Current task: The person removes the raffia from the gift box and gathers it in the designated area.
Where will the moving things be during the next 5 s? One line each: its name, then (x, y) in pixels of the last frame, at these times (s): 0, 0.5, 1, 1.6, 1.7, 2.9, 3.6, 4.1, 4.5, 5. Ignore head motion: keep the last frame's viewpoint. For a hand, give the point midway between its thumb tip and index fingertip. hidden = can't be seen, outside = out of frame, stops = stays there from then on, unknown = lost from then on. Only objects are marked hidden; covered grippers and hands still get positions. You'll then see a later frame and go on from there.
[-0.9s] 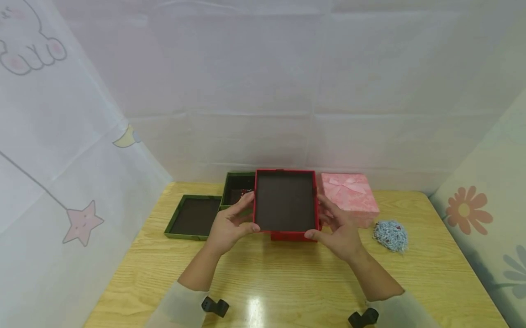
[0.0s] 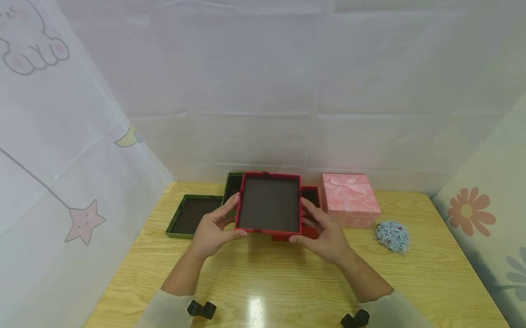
red gift box lid with ribbon bow: (270, 203) (257, 210) (247, 214) (233, 222) (230, 225) (199, 243) (186, 257) (182, 264) (180, 268) (180, 268)
left hand: (235, 216) (223, 221) (211, 225) (197, 233) (194, 236) (161, 255) (149, 268) (145, 275) (143, 278) (142, 278)
right hand: (290, 221) (278, 225) (266, 231) (252, 238) (249, 240) (218, 258) (205, 271) (201, 280) (198, 282) (197, 282)

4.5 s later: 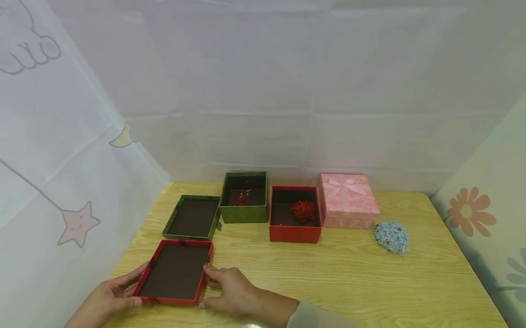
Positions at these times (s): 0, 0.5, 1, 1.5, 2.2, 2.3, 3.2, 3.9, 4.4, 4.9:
left hand: (139, 280) (138, 280) (137, 281) (136, 266) (152, 249) (156, 248) (186, 234) (217, 224) (237, 223) (256, 221)
right hand: (194, 285) (193, 285) (196, 280) (202, 273) (213, 261) (216, 259) (242, 248) (263, 236) (275, 226) (288, 213)

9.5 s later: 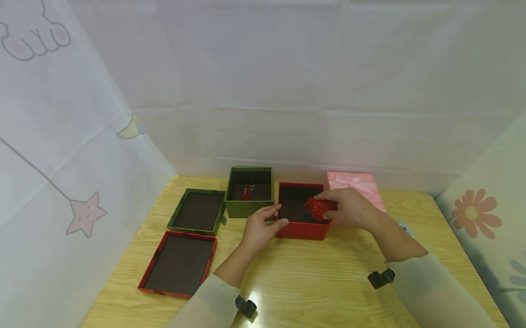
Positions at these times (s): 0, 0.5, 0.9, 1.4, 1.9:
red raffia clump: (321, 209) (333, 212) (348, 222) (362, 235) (370, 243)
right hand: (312, 208) (325, 210) (339, 220) (351, 231) (360, 240)

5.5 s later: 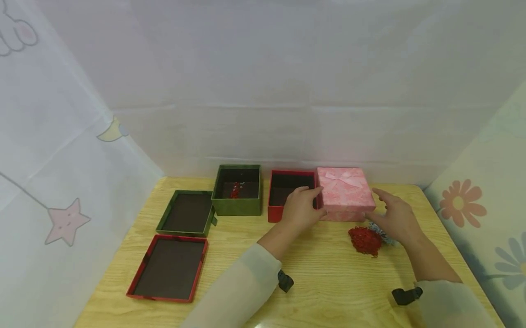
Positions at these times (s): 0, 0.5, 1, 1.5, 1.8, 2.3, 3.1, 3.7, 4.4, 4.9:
pink gift box lid with bow: (345, 189) (345, 188) (345, 188) (345, 188) (347, 187) (350, 182) (338, 175) (329, 171) (321, 174) (314, 180)
left hand: (317, 199) (318, 198) (319, 198) (321, 198) (322, 196) (322, 189) (306, 184) (293, 185) (281, 186) (278, 189)
right hand: (361, 200) (357, 200) (357, 199) (358, 199) (360, 198) (362, 194) (355, 188) (345, 184) (337, 188) (333, 191)

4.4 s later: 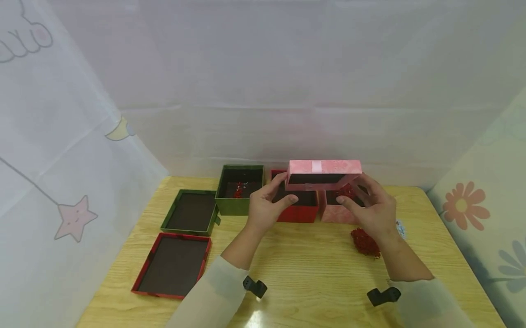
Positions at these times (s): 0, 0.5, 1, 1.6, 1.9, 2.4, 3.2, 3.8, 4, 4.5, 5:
pink gift box lid with bow: (324, 174) (317, 180) (304, 186) (292, 191) (288, 195) (277, 201) (258, 214) (245, 227) (242, 231) (241, 239) (242, 242)
left hand: (285, 186) (281, 188) (271, 188) (259, 201) (255, 206) (245, 213) (226, 225) (214, 237) (212, 241) (212, 247) (213, 250)
right hand: (340, 188) (336, 191) (326, 197) (315, 206) (308, 211) (298, 216) (277, 228) (264, 241) (262, 244) (259, 249) (258, 252)

